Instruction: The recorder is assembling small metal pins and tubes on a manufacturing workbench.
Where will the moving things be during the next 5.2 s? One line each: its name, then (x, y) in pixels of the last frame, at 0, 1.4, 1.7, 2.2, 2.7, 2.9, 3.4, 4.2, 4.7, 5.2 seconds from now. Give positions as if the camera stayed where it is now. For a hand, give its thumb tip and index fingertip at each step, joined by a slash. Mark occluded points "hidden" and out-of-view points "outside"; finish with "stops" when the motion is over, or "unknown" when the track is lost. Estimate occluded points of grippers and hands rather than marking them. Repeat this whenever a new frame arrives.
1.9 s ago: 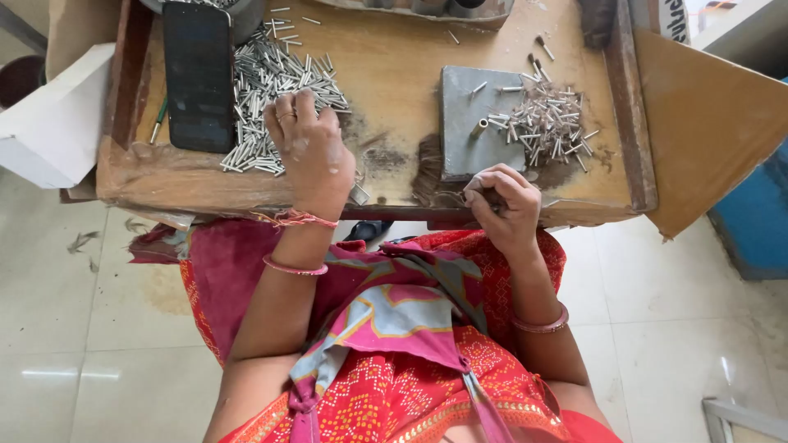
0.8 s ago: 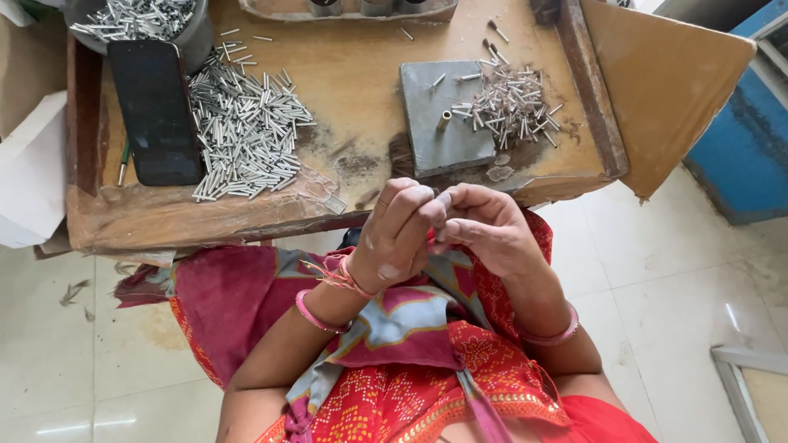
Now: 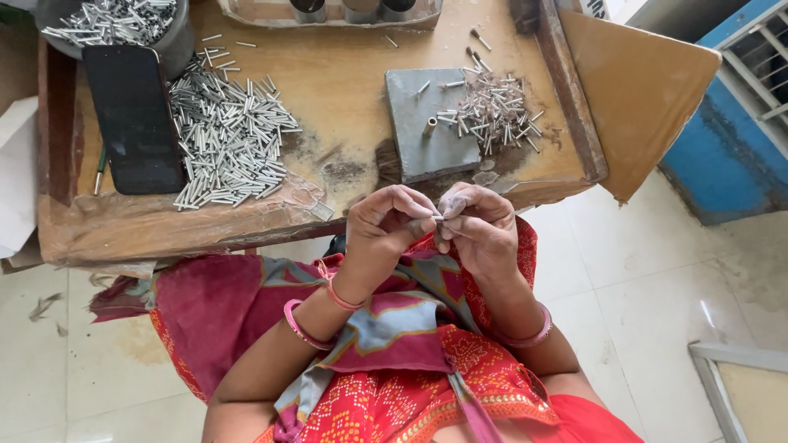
left hand: (433, 224)/(424, 218) (434, 222)/(429, 222) (436, 224)/(425, 217) (442, 226)/(431, 230) (432, 221)/(422, 224) (423, 208)/(414, 217) (393, 205)/(383, 132) (356, 115)/(373, 112) (354, 195)/(357, 190) (370, 170)/(368, 162)
right hand: (456, 219)/(454, 212) (448, 220)/(452, 212) (447, 219)/(453, 213) (448, 228)/(454, 221) (436, 218)/(441, 214) (433, 221)/(431, 202) (473, 107)/(480, 99) (381, 181)/(374, 171) (387, 175)/(380, 166) (388, 189)/(381, 172)

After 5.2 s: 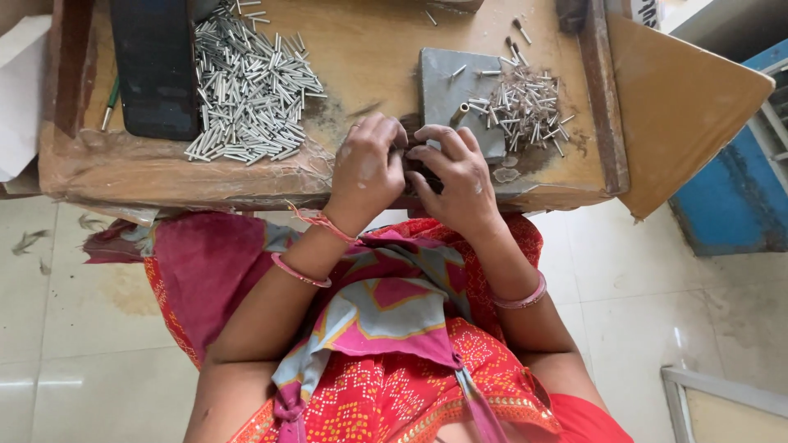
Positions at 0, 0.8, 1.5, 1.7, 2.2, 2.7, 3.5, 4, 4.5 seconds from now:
left hand: (400, 150)/(399, 141) (409, 125)/(407, 121) (401, 155)/(402, 149) (403, 149)/(399, 140) (393, 87)/(412, 86) (404, 87)/(425, 84) (394, 120)/(395, 111) (404, 132)/(403, 126) (440, 184)/(444, 168)
right hand: (418, 171)/(414, 153) (427, 178)/(420, 163) (427, 185)/(431, 179) (429, 187)/(435, 180) (427, 165)/(422, 150) (411, 166)/(413, 147) (413, 124)/(414, 118) (418, 129)/(422, 117) (451, 176)/(443, 172)

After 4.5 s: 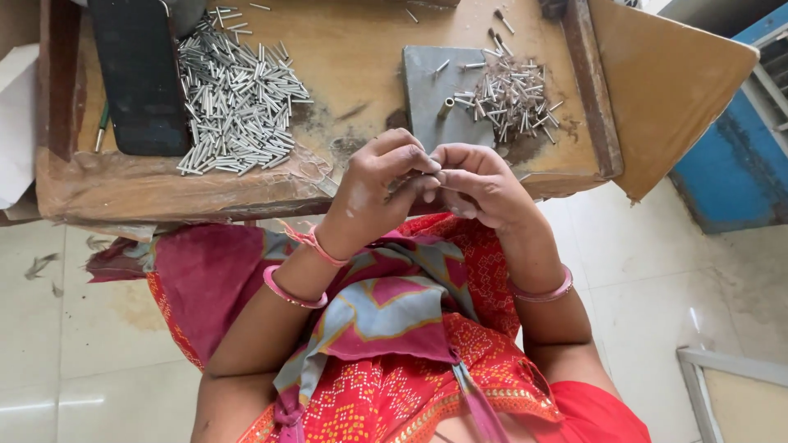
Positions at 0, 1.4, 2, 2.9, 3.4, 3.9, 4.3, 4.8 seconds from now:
left hand: (430, 183)/(433, 167) (362, 140)/(366, 130) (417, 191)/(432, 174) (429, 201)/(421, 195) (435, 208)/(425, 202) (434, 208)/(424, 202) (434, 206)/(429, 207) (440, 211)/(429, 207)
right hand: (442, 174)/(434, 170) (435, 173)/(435, 170) (448, 179)/(441, 180) (459, 202)/(459, 196) (452, 202)/(455, 196) (446, 206)/(449, 185) (448, 206)/(451, 193) (447, 208)/(454, 200)

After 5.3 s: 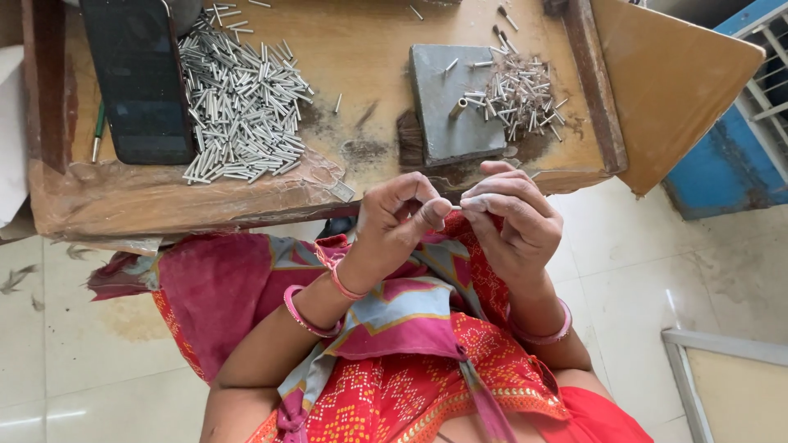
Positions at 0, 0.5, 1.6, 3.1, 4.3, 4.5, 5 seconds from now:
small silver metal tube: (337, 103) (337, 103) (337, 103) (337, 103) hidden hidden (461, 179)
tuft of brown bristles: hidden hidden hidden (428, 161) (443, 186) (442, 181) (451, 192)
left hand: (448, 204)/(435, 215) (451, 215)/(438, 215) (401, 120)/(404, 111) (410, 170)/(419, 131) (333, 106)/(322, 88) (333, 127)/(338, 112) (435, 187)/(443, 175)
right hand: (461, 207)/(471, 200) (460, 211)/(469, 207) (482, 120)/(488, 110) (440, 156)/(438, 154) (447, 176)/(447, 171) (446, 171)/(447, 167) (460, 175)/(452, 179)

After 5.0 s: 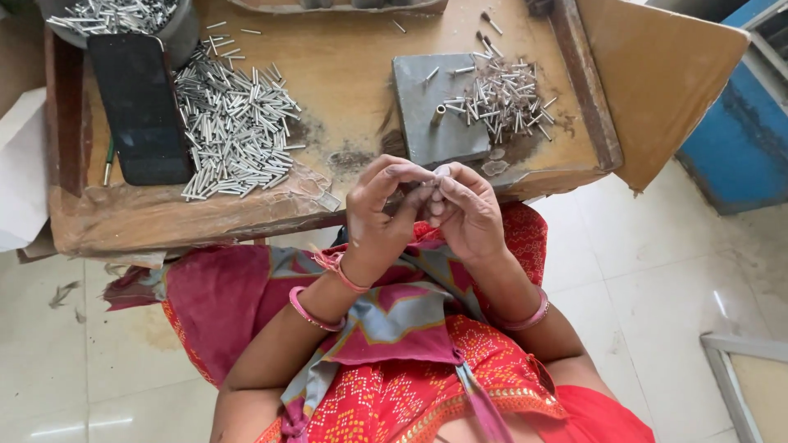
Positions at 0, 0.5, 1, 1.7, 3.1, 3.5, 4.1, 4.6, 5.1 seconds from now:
small silver metal tube: (435, 180) (437, 192) (439, 204) (446, 214) (447, 222) (448, 213) (446, 210) (439, 204) (437, 200)
tuft of brown bristles: (442, 194) (450, 205) (459, 217) (451, 217) (452, 227) (455, 218) hidden hidden hidden
left hand: (422, 189)/(426, 177) (428, 216)/(435, 195) (431, 215)/(427, 207) (439, 221)/(430, 216) (444, 225)/(436, 227) (443, 223)/(431, 219) (441, 219)/(430, 216) (437, 213)/(426, 218) (432, 207)/(422, 217)
right hand: (451, 177)/(443, 182) (452, 213)/(442, 193) (472, 213)/(472, 205) (458, 218)/(458, 214) (450, 229)/(458, 224) (457, 217)/(465, 209) (452, 216)/(458, 211) (442, 214)/(445, 207) (438, 215)/(447, 207)

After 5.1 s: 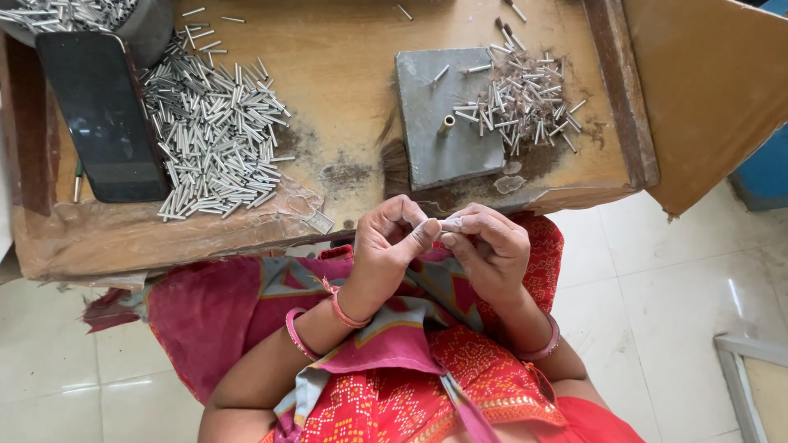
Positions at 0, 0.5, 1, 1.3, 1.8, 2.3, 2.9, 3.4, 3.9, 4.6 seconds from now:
small silver metal tube: (441, 224) (441, 229) (446, 236) (448, 235) (446, 247) (445, 245) (443, 249) hidden hidden hidden
left hand: (436, 225)/(424, 235) (434, 225)/(422, 237) (444, 240)/(430, 242) (446, 239)/(430, 240) (447, 250)/(428, 251) (444, 245)/(427, 253) (445, 253)/(421, 250) (430, 226)/(412, 231) (392, 142)/(389, 133) (383, 131)/(377, 127)
right hand: (442, 234)/(452, 226) (447, 233)/(451, 227) (450, 237)/(455, 231) (453, 236)/(460, 232) (450, 251)/(457, 244) (447, 247)/(454, 243) (445, 247)/(451, 243) (429, 233)/(436, 228) (504, 117)/(518, 103) (402, 165)/(398, 152)

